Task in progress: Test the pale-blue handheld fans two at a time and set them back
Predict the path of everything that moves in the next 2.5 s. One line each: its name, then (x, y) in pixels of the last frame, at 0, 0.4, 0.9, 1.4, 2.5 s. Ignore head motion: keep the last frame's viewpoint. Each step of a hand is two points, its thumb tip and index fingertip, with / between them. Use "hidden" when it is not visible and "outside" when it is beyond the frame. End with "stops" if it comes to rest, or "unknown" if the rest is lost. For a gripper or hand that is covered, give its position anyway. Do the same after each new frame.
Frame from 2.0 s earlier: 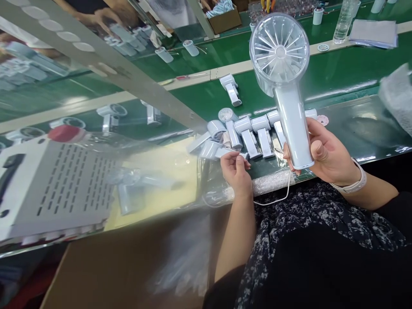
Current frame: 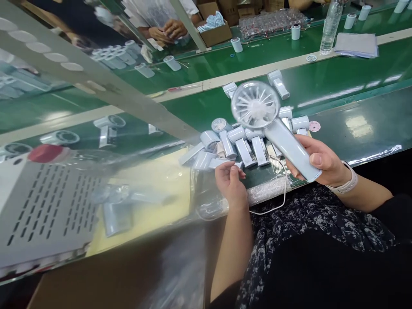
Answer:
pale-blue fan with large round head: (274, 129) (270, 138) (304, 124) (299, 141) (310, 118)
right hand: (306, 163)/(283, 152) (309, 171)/(283, 156) (311, 186)/(286, 138) (305, 202)/(282, 154) (317, 177)/(294, 131)

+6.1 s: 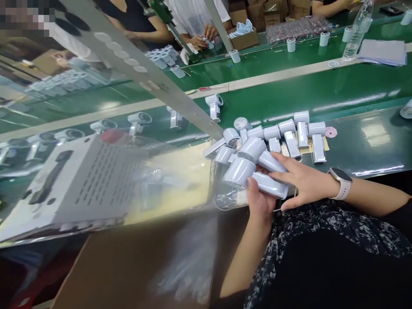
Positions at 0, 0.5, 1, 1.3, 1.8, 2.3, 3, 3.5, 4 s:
pale-blue barrel-head handheld fan: (252, 179) (226, 210) (181, 211) (208, 173) (227, 176) (224, 185) (258, 184) (210, 188) (240, 175)
pale-blue barrel-head handheld fan: (263, 157) (245, 187) (203, 193) (232, 152) (245, 153) (244, 159) (261, 149) (288, 152) (291, 155)
white charging cable: (286, 206) (282, 208) (287, 204) (273, 207) (278, 214) (282, 216) (285, 208) stops
left hand: (248, 176)/(262, 164) (224, 206)/(237, 200) (164, 221)/(191, 199) (176, 186)/(231, 168) (199, 195)/(250, 176) (191, 202)/(249, 183) (267, 194)/(252, 173) (241, 203)/(227, 182) (264, 191)/(255, 170)
right hand: (278, 207)/(265, 175) (277, 171)/(273, 170) (284, 170)/(279, 172) (282, 197)/(285, 203) (273, 192)/(282, 201) (278, 185)/(285, 195) (278, 180)/(267, 169) (289, 173)/(281, 160) (293, 178)/(284, 159)

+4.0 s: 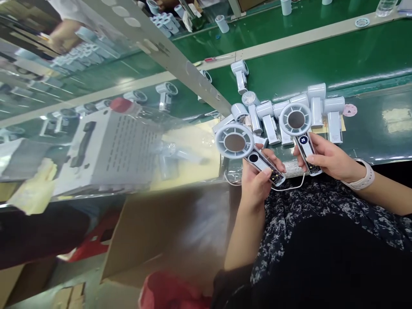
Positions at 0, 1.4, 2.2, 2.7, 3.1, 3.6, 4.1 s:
pale-blue barrel-head handheld fan: (248, 152) (264, 155) (274, 153) (278, 154) (280, 156) (274, 155) (282, 151)
pale-blue barrel-head handheld fan: (302, 136) (308, 135) (304, 143) (311, 144) (312, 145) (307, 149) (310, 146)
left hand: (272, 170)/(263, 148) (276, 164)/(271, 151) (270, 164)/(272, 152) (274, 170)/(274, 156) (273, 170)/(277, 160) (266, 150)/(284, 159) (268, 146)/(290, 155)
right hand: (303, 159)/(294, 140) (309, 145)/(304, 149) (312, 140)/(296, 149) (319, 140)/(311, 152) (319, 141)/(313, 153) (315, 147)/(313, 158) (314, 143)/(313, 153)

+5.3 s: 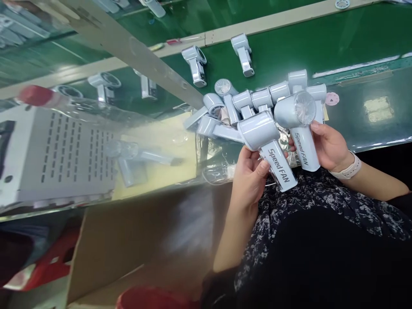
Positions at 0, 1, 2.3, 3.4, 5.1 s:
pale-blue barrel-head handheld fan: (268, 148) (270, 148) (215, 139) hidden hidden
pale-blue barrel-head handheld fan: (300, 129) (297, 138) (324, 100) (267, 152) (267, 152)
white charging cable: (284, 178) (284, 178) (284, 178) (259, 183) (252, 189)
left hand: (269, 158)/(264, 144) (263, 157)/(262, 153) (188, 162)/(172, 136) (280, 184)/(284, 187) (251, 195)/(258, 194)
right hand: (306, 123)/(295, 122) (297, 132)/(288, 131) (345, 128)/(340, 91) (277, 156)/(269, 143) (269, 160)/(272, 165)

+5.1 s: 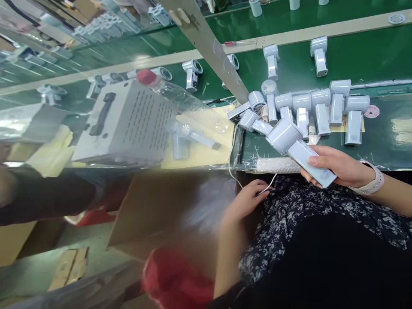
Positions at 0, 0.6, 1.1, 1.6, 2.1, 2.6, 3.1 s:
pale-blue barrel-head handheld fan: (299, 151) (313, 155) (300, 158) (279, 154) (279, 156) (281, 151) (288, 134)
white charging cable: (269, 185) (288, 144) (307, 105) (304, 102) stops
slim pale-blue fan with small round head: (198, 137) (198, 137) (198, 137) (198, 139) (178, 134) (178, 135) hidden
right hand: (302, 159)/(300, 165) (322, 170)/(311, 174) (309, 173)/(298, 150) (289, 159)/(283, 147) (289, 162)/(283, 150) (285, 161)/(281, 149) (295, 142)/(291, 149)

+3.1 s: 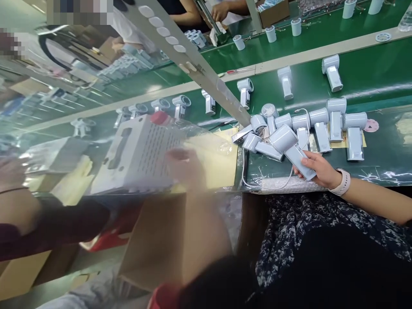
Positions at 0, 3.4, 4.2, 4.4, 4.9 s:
pale-blue barrel-head handheld fan: (292, 150) (296, 153) (287, 161) (286, 159) (286, 162)
translucent bubble-wrap bag: hidden outside (242, 170) (243, 173) (232, 181)
left hand: (191, 152)/(183, 148) (216, 259)/(210, 265) (214, 178)/(209, 174) (220, 171)/(220, 164) (264, 166)/(260, 170)
right hand: (299, 159)/(296, 164) (301, 163)/(302, 164) (290, 168)/(292, 171) (291, 167)/(292, 170) (288, 170)/(290, 172)

